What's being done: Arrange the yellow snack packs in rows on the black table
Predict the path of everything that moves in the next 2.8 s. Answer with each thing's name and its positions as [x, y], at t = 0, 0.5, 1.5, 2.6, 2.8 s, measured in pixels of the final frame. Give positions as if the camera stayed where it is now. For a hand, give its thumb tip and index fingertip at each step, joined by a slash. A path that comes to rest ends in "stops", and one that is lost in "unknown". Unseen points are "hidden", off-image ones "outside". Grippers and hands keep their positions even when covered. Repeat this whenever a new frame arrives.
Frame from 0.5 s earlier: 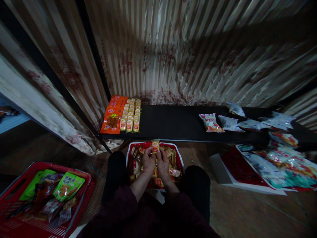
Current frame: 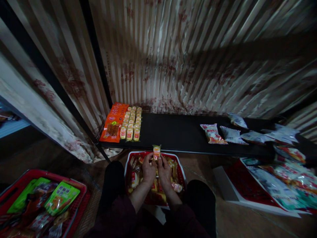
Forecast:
small yellow snack pack with red label: [157, 152] [155, 141] [152, 131] [150, 121] [150, 119]
left hand: [155, 161]/[155, 155] [152, 150]/[154, 143] [149, 137]/[150, 132] [149, 125]/[149, 122] [150, 123]/[150, 120]
right hand: [160, 158]/[158, 154] [158, 147]/[157, 144] [154, 135]/[153, 133] [151, 125]/[151, 123] [151, 123]/[151, 122]

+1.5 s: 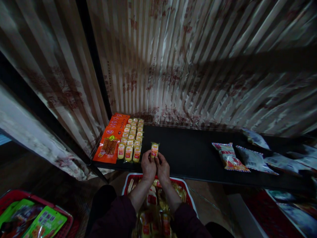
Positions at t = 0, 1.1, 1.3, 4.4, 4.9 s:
small yellow snack pack with red label: [155, 151] [153, 136] [152, 134] hidden [147, 123]
left hand: [150, 158]/[152, 151] [151, 142]/[152, 138] [152, 140]/[152, 136] unknown
right hand: [156, 157]/[156, 152] [154, 142]/[154, 139] [154, 140]/[154, 138] unknown

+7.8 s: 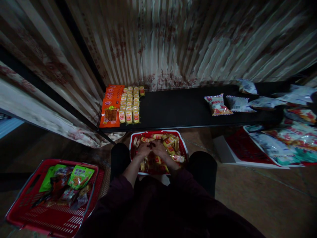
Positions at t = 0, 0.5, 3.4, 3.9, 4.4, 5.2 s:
left hand: [149, 150]/[152, 148] [150, 160]/[155, 153] unknown

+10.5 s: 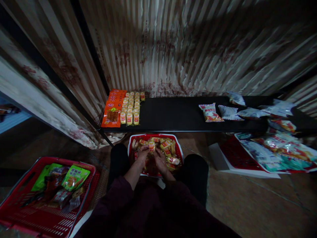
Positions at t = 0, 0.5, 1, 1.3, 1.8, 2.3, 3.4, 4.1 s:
small yellow snack pack with red label: [152, 147] [153, 143] [155, 141] [156, 134] [155, 128] [153, 121] [150, 110] [148, 103]
left hand: [151, 151]/[149, 147] [152, 148]/[150, 143] [154, 144]/[152, 142] [153, 139]/[153, 136] [152, 132]/[152, 128] [151, 126]/[151, 123] [149, 116]/[150, 112] [149, 108]/[149, 106]
right hand: [154, 150]/[152, 148] [155, 148]/[154, 145] [157, 146]/[157, 142] [158, 140]/[157, 136] [157, 132]/[156, 129] [156, 125]/[155, 122] [151, 114]/[151, 113] [150, 107]/[149, 107]

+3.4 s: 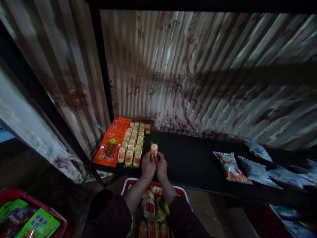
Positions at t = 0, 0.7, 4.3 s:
small yellow snack pack with red label: [154, 149] [152, 140] [148, 133]
left hand: [151, 158]/[153, 152] [153, 146]/[152, 142] [152, 139]/[151, 135]
right hand: [155, 155]/[155, 153] [153, 144]/[153, 143] [150, 138]/[149, 133]

